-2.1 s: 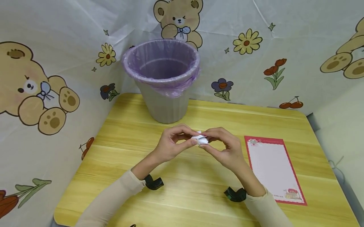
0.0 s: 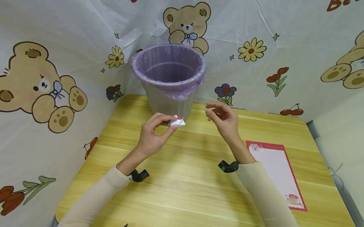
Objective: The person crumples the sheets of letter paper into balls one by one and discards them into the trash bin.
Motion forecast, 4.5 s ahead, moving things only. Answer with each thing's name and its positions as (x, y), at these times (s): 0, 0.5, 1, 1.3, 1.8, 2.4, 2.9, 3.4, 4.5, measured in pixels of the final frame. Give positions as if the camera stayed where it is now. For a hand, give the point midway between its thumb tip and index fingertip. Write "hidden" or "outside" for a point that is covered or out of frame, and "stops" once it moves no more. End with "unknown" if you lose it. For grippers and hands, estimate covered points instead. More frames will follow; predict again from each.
crumpled white and red paper ball: (177, 121) (172, 112) (168, 105) (162, 93) (156, 81) (156, 69) (165, 57) (166, 62) hidden
left hand: (178, 124) (174, 114) (170, 106) (163, 94) (157, 81) (157, 69) (168, 56) (171, 60) (173, 66)
right hand: (211, 109) (208, 99) (207, 90) (208, 83) (207, 73) (202, 69) (203, 69) (202, 70) (207, 71)

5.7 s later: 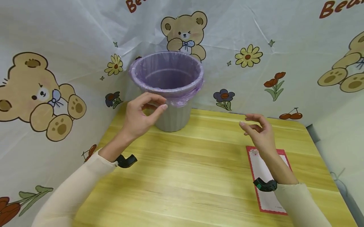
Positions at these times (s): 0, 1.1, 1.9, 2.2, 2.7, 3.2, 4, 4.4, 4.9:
red-bordered letter paper: (272, 179) (276, 180) (267, 179) (257, 183) (236, 182) (228, 175) (228, 175) (228, 172) (227, 170)
left hand: (167, 104) (206, 158) (235, 173) (234, 173) (221, 176) (212, 170) (211, 171) (211, 170) (210, 162)
right hand: (247, 120) (285, 164) (279, 170) (274, 171) (255, 171) (247, 175) (246, 178) (247, 178) (248, 173)

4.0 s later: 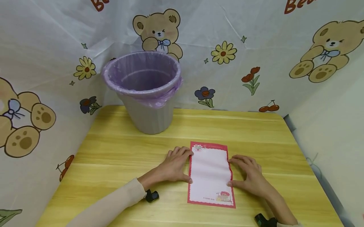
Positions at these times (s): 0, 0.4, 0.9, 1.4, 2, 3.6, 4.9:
red-bordered letter paper: (210, 173) (211, 169) (209, 167) (207, 162) (206, 157) (196, 156) (196, 156)
left hand: (196, 169) (196, 169) (194, 161) (192, 154) (194, 150) (197, 148) (193, 149)
right hand: (230, 173) (230, 173) (231, 168) (231, 160) (221, 151) unknown

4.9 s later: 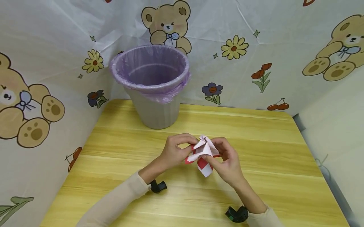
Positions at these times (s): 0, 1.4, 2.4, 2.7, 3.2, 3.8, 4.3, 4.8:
left hand: (200, 146) (208, 147) (203, 152) (205, 148) (205, 148) (206, 146) (206, 144) (204, 147)

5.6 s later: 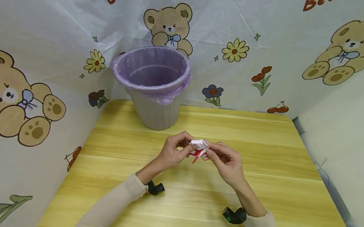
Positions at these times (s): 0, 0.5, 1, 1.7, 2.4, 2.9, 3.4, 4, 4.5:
red-bordered letter paper: (198, 149) (201, 156) (202, 156) (209, 147) (206, 149) (208, 151) (211, 148) (207, 149) (205, 148)
left hand: (199, 147) (203, 155) (204, 154) (211, 151) (206, 147) (205, 151) (211, 152) (207, 149) (205, 146)
right hand: (210, 149) (209, 153) (209, 154) (218, 144) (212, 147) (210, 150) (217, 145) (210, 148) (207, 150)

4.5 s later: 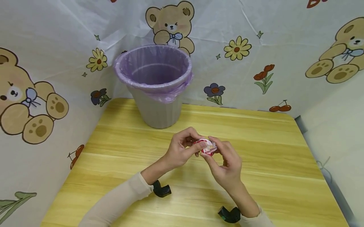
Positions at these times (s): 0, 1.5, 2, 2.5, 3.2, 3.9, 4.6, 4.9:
red-bordered letter paper: (207, 146) (209, 146) (211, 148) (212, 157) (208, 157) (209, 154) (206, 158) (207, 158)
left hand: (207, 145) (207, 149) (209, 156) (211, 163) (212, 159) (213, 156) (212, 160) (214, 160)
right hand: (209, 148) (216, 147) (219, 146) (218, 149) (216, 150) (214, 151) (210, 155) (210, 156)

